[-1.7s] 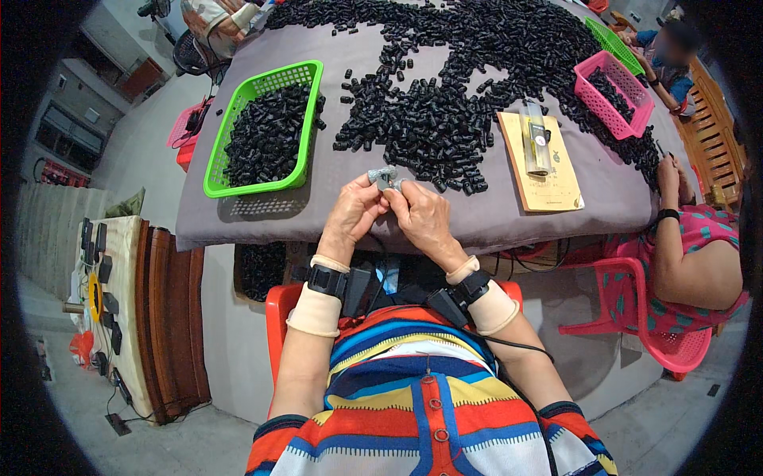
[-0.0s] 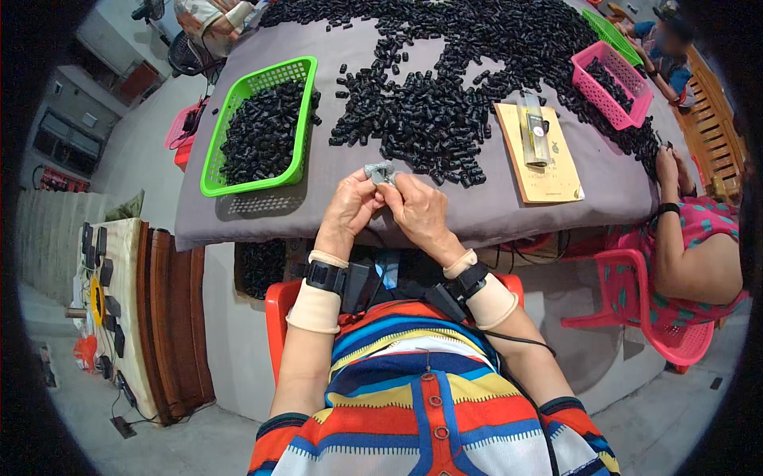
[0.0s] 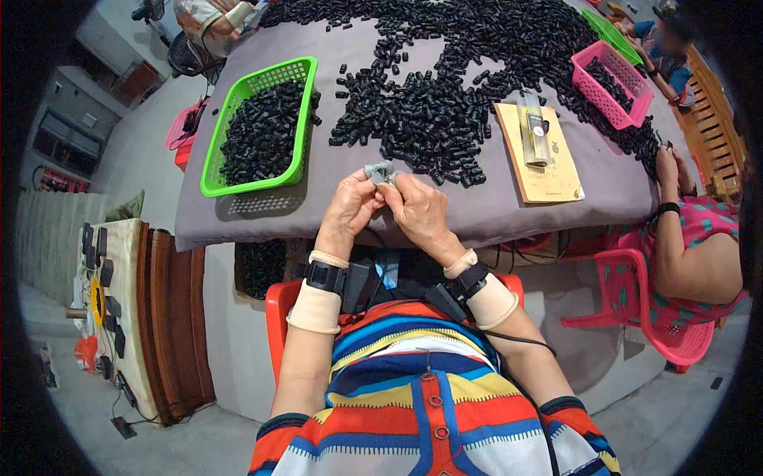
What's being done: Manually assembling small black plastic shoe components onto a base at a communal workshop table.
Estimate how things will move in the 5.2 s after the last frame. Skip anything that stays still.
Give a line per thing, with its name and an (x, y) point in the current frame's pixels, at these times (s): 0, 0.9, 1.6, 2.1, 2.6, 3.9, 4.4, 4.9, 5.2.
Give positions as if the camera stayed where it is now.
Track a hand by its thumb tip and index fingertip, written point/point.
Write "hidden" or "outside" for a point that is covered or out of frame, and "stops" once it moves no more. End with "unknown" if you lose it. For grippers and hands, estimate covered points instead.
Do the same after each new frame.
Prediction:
small trimming knife: (386, 180) (386, 180) (386, 181) (386, 182) (387, 181) hidden (423, 169) (418, 171) (412, 172)
small black plastic part: hidden hidden hidden hidden hidden hidden (382, 152) (385, 164) (382, 172)
left hand: (379, 175)/(385, 168) (380, 177)/(385, 169) (379, 177)/(385, 170) (377, 176)/(384, 171) (376, 178)/(384, 171) (283, 126)/(275, 116) (388, 160)/(383, 143) (388, 168)/(375, 166) (384, 169)/(381, 172)
right hand: (385, 187)/(398, 190) (385, 188)/(398, 191) (385, 187)/(399, 191) (385, 190)/(398, 194) (386, 189)/(399, 194) (432, 159)/(420, 178) (435, 160)/(422, 180) (427, 162)/(422, 186) (423, 164)/(421, 186)

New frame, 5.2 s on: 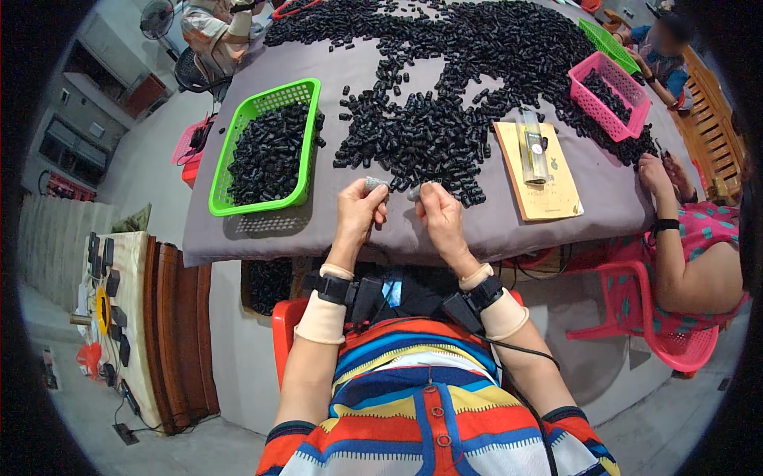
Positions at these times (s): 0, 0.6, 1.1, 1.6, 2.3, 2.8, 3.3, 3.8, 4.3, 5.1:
small trimming knife: (414, 193) (407, 192) (403, 195) (393, 201) (415, 201) (407, 201) (392, 203) stops
right hand: (424, 185)/(422, 206) (409, 195)/(413, 209) (413, 191)/(416, 207) (394, 212)/(406, 217) (402, 202)/(415, 204) (401, 203)/(414, 208) (397, 211)/(407, 215) (396, 209)/(404, 213) (394, 209)/(401, 213) (389, 209)/(401, 214)

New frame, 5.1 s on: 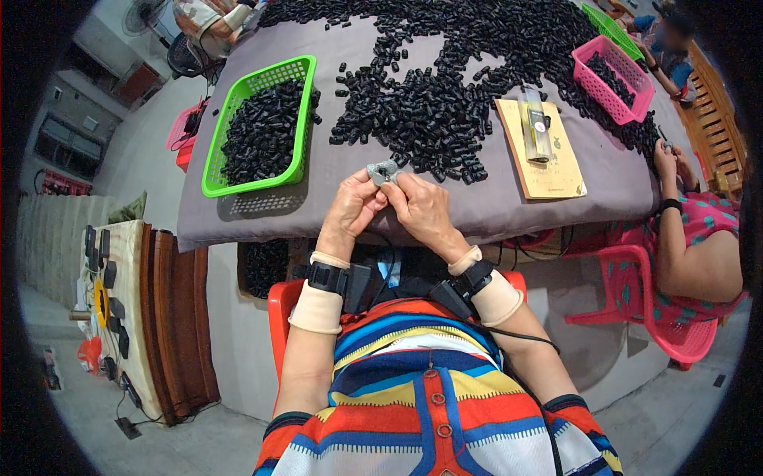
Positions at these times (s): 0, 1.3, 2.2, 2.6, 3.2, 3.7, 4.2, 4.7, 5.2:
small trimming knife: (389, 178) (388, 180) (389, 179) (391, 177) (403, 173) (412, 170) (409, 169) (407, 168) (403, 171)
small black plastic part: hidden hidden hidden hidden hidden (390, 158) (391, 169) (396, 173) (390, 173)
left hand: (380, 175)/(386, 168) (378, 177)/(386, 171) (378, 177)/(385, 171) (379, 174)/(386, 169) (279, 125)/(272, 115) (394, 166)/(384, 155) (387, 169)/(389, 152) (392, 174)/(398, 155) (385, 173)/(389, 164)
right hand: (388, 186)/(400, 191) (388, 188)/(401, 192) (387, 188)/(400, 191) (392, 184)/(403, 189) (420, 164)/(419, 181) (421, 164)/(421, 186) (417, 165)/(417, 183) (412, 167)/(416, 186) (410, 169)/(416, 183)

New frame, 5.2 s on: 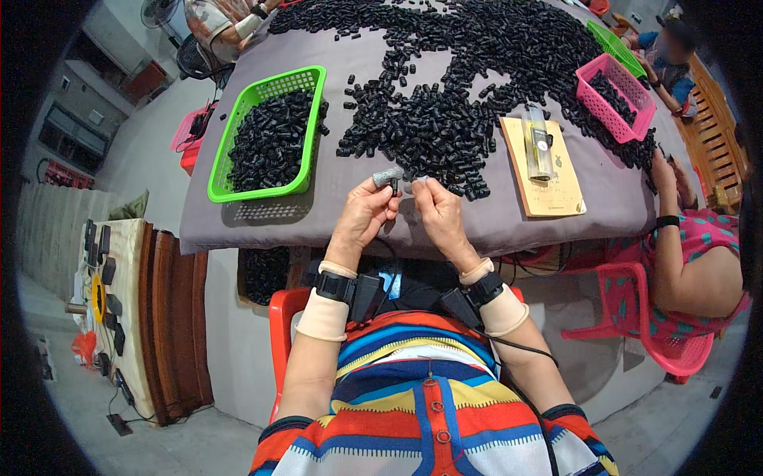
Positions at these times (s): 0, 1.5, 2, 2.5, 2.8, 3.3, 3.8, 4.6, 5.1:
small trimming knife: (408, 186) (422, 193) (397, 194) (397, 194) (397, 194) (395, 193) (396, 192) (395, 191) (402, 190)
left hand: (390, 187)/(395, 178) (394, 193)/(397, 179) (386, 189)/(392, 176) (385, 189)/(393, 178) (386, 189)/(394, 180) (386, 187)/(394, 181) (388, 190)/(395, 183) (386, 188)/(393, 182) (288, 134)/(280, 121)
right hand: (415, 184)/(420, 198) (407, 190)/(419, 193) (402, 202)/(412, 206) (400, 202)/(410, 206) (400, 203)/(409, 205) (400, 201)/(409, 205) (397, 199)/(409, 204) (397, 198)/(408, 203) (418, 187)/(420, 198)

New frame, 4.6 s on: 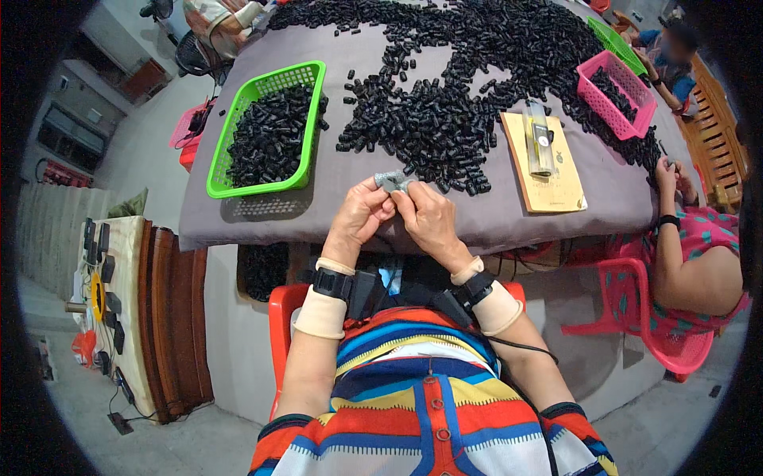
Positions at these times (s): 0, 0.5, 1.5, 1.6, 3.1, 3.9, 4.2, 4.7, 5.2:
small trimming knife: (397, 187) (404, 185) (418, 183) (418, 182) (395, 188) stops
small black plastic part: hidden hidden (404, 178) (401, 175) (388, 185) (388, 184) (389, 183) (389, 183) (393, 188)
left hand: (388, 184)/(395, 178) (289, 129)/(281, 116) (404, 180)/(401, 173) (402, 180)/(401, 172) (388, 184)/(395, 176) stops
right hand: (398, 193)/(410, 198) (420, 182)/(422, 194) (428, 176)/(427, 197) (427, 176)/(426, 196) (400, 197)/(407, 199) (396, 195)/(406, 200) (395, 194)/(406, 199) (397, 196)/(407, 200) (402, 191)/(414, 199)

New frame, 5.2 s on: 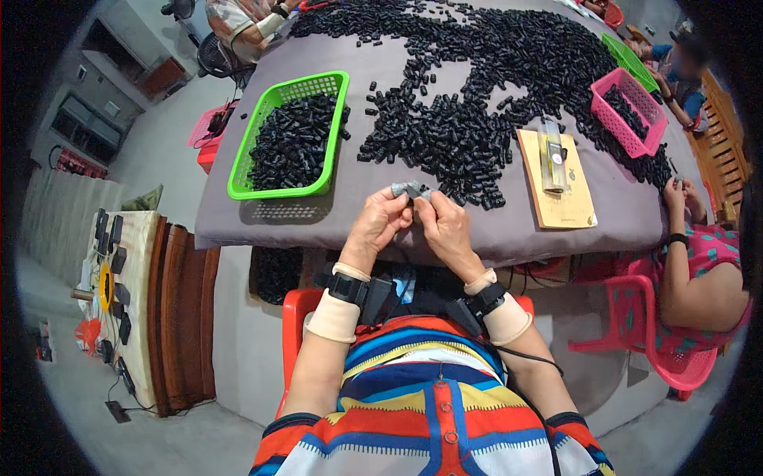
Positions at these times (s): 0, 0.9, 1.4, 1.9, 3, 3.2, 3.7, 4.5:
small black plastic part: hidden hidden (396, 163) (407, 191) (403, 198) stops
left hand: (407, 196)/(414, 190) (391, 156)/(381, 151) (398, 166)/(391, 157) (405, 192)/(410, 188) (402, 199)/(407, 189) stops

